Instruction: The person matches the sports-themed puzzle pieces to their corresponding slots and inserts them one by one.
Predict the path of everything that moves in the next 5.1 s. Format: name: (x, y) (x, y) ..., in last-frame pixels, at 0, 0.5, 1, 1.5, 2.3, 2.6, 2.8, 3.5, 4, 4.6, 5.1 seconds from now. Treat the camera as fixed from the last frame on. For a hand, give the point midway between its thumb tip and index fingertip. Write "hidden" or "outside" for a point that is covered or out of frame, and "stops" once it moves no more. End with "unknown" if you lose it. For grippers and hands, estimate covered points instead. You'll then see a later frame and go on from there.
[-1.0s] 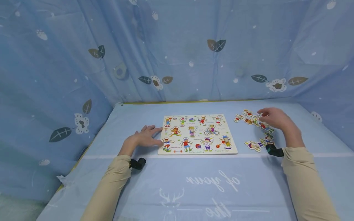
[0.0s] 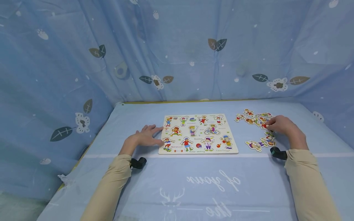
roller skater puzzle piece with red shirt: (266, 126) (266, 126) (266, 126) (262, 122) (245, 118) (235, 118) (227, 121) (209, 127) (189, 139) (188, 143) (187, 144)
right hand: (268, 128) (268, 128) (268, 127) (261, 124) (243, 120) (233, 119) (227, 121) (206, 128) (188, 139) (187, 145) (187, 146)

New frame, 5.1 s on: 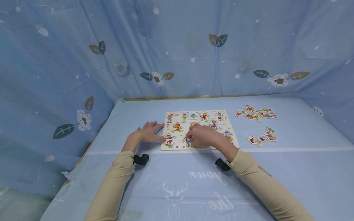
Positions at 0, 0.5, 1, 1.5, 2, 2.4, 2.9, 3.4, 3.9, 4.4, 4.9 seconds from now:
right hand: (188, 143) (189, 142) (189, 140) (208, 119) (258, 100) (278, 97) (280, 101) (275, 106) (262, 103) (255, 109) (252, 116)

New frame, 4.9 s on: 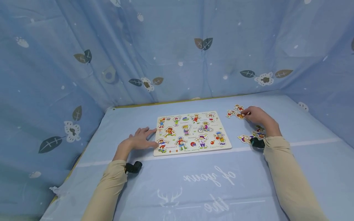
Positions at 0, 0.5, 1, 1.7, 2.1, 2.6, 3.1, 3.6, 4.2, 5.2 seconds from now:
runner puzzle piece with orange outfit: (242, 116) (242, 116) (243, 119) (243, 119) (244, 119) (243, 117) (240, 116) (233, 115) (222, 119) (183, 129)
right hand: (242, 115) (243, 116) (243, 119) (243, 118) (244, 117) (243, 117) (241, 116) (234, 116) (223, 118) (181, 127)

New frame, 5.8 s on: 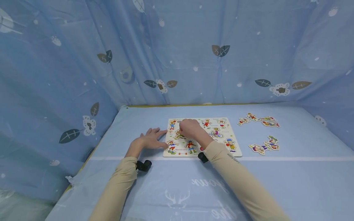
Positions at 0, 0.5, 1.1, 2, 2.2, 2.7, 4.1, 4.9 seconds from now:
small puzzle piece of child in white top and red shorts: (243, 122) (243, 122) (243, 122) (243, 122) hidden hidden (240, 121) (225, 120)
right hand: (180, 133) (177, 131) (180, 134) (203, 120) (214, 116) (232, 115) (242, 120) (226, 118)

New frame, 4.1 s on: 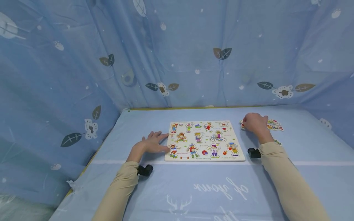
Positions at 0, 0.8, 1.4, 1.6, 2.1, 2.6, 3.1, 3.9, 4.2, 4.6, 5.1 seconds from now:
small puzzle piece of child in white top and red shorts: (243, 124) (228, 123) (223, 126) stops
soccer player puzzle piece with red outfit: (255, 120) (255, 120) (255, 120) (255, 120) (255, 120) (255, 120) (254, 119) (253, 119) (253, 119) (254, 120) (245, 114)
right hand: (244, 123) (229, 120) (222, 125) (222, 126) (223, 127) (223, 126) (235, 118) (253, 119) (253, 120) (254, 119) (244, 114)

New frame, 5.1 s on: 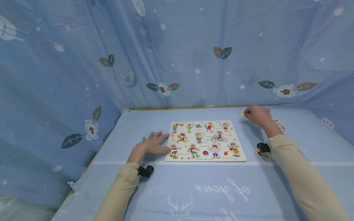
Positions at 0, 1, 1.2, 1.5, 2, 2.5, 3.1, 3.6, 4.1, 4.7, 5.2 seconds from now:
soccer player puzzle piece with red outfit: (246, 114) (222, 122) (217, 123) (211, 125) stops
right hand: (245, 114) (220, 120) (215, 121) (210, 123) (207, 126) (206, 128) (207, 126) (223, 124) (249, 142) (268, 156) (269, 158)

